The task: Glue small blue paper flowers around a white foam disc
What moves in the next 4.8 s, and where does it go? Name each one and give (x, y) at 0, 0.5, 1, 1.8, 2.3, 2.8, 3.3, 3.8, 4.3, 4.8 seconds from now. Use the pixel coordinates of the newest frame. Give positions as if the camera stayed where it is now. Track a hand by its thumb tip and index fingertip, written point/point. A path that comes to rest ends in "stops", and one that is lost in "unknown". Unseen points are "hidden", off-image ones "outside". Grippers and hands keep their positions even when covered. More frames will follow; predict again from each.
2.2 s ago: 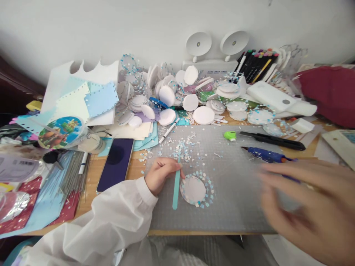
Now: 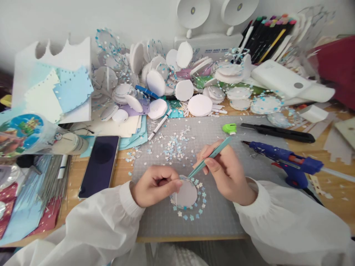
teal tweezers: (210, 157) (207, 158) (203, 157) (217, 138) (211, 140) (214, 141) (214, 144) (213, 147) stops
left hand: (183, 181)/(173, 192) (183, 181)/(173, 194) (183, 182)/(172, 193) (182, 180)/(172, 191) (182, 182)/(171, 193) (181, 180)/(175, 193) (179, 175)/(175, 187) (162, 160)/(167, 168) (164, 163)/(170, 165) (165, 163)/(171, 166)
right hand: (207, 159)/(205, 159) (205, 158)/(203, 159) (201, 155)/(199, 158) (216, 136)/(214, 137) (201, 142)/(204, 138) (203, 141)/(205, 140) (203, 143)/(205, 143) (204, 147)/(207, 150) stops

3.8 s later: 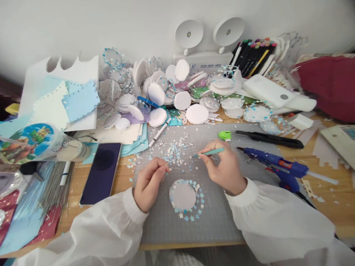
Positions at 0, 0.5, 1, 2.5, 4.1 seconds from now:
teal tweezers: (210, 153) (210, 153) (208, 153) (198, 158) (205, 156)
left hand: (163, 166)/(168, 174) (165, 168)/(170, 171) (166, 169)/(171, 172) (179, 179)/(179, 171) (176, 171)/(178, 180)
right hand: (202, 154)/(204, 156) (202, 154)/(205, 156) (200, 155)/(202, 156) (195, 158)/(200, 156) (204, 154)/(208, 153)

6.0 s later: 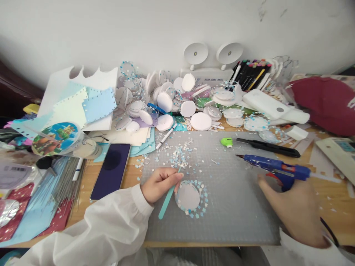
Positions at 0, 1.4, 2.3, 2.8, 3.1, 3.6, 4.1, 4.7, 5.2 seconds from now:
blue hot glue gun: hidden (219, 157) (219, 157) (218, 158) (219, 157) (219, 157) (219, 157) (245, 152) (283, 174)
left hand: (185, 174)/(175, 194) (188, 178)/(177, 197) (190, 179)/(178, 198) (190, 180)/(178, 199) (190, 180)/(178, 198) (190, 180)/(177, 199) (189, 180)/(178, 198) (189, 180)/(177, 199) (184, 177)/(176, 196)

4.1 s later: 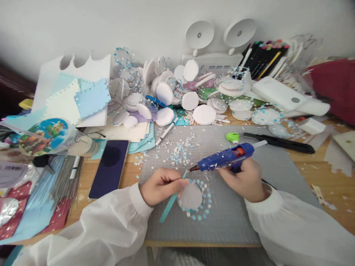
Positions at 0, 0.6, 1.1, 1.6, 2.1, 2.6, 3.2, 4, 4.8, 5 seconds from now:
teal tweezers: (172, 199) (171, 200) (168, 204) (169, 203) (169, 200) (222, 148) (211, 162) (210, 162) (203, 162) (201, 163)
blue hot glue gun: (226, 157) (260, 152) (300, 176) (299, 169) stops
tiny paper flower: (187, 171) (187, 171) hidden hidden hidden (197, 162) (193, 183) (191, 183) (191, 185) hidden
left hand: (190, 181)/(178, 200) (191, 181)/(178, 200) (185, 177)/(176, 198) (181, 170)/(181, 191) (177, 164)/(164, 181) (194, 196)/(178, 201) (192, 194)/(176, 201) (190, 195)/(176, 200) (190, 196)/(178, 203) (191, 197)/(178, 202)
right hand: (221, 162)/(231, 169) (236, 154)/(249, 165) (285, 179)/(297, 182) unknown

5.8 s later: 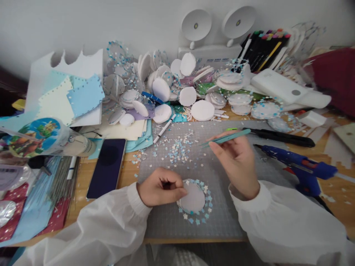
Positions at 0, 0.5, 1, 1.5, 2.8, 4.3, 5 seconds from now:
teal tweezers: (226, 137) (223, 138) (220, 139) (215, 151) (215, 158) (211, 160) (207, 157)
left hand: (190, 193)/(172, 198) (190, 189)/(171, 194) (191, 191)/(170, 194) (192, 191)/(170, 196) (183, 166)/(187, 166) (184, 166)/(188, 174) (186, 170)/(191, 176)
right hand: (210, 142)/(218, 139) (215, 143)/(217, 144) (209, 146)/(212, 146) (201, 150)/(204, 152) (200, 164)/(209, 162) (202, 165)/(209, 161) (201, 160)/(206, 158)

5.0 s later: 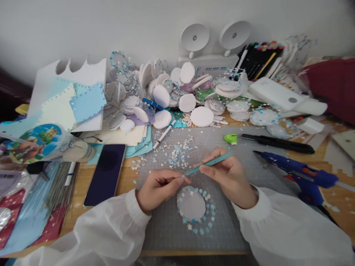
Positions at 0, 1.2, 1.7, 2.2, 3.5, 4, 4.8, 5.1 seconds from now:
teal tweezers: (207, 165) (294, 206) (242, 227) (204, 243) (163, 212) (163, 214) (164, 215) (170, 211)
blue hot glue gun: (298, 171) (298, 171) (298, 171) (298, 171) (298, 171) (298, 171) (322, 163) (259, 156)
white foam disc with flower ring: (192, 206) (194, 211) (192, 199) (190, 201) (197, 187) stops
left hand: (186, 177)/(191, 184) (194, 206)/(185, 207) (191, 192)/(185, 200) (179, 194)/(181, 209) (177, 185)/(172, 202) (180, 190)/(174, 205) (182, 192)/(175, 207) (185, 188)/(176, 205)
right hand: (201, 168)/(206, 165) (269, 203)/(290, 210) unknown

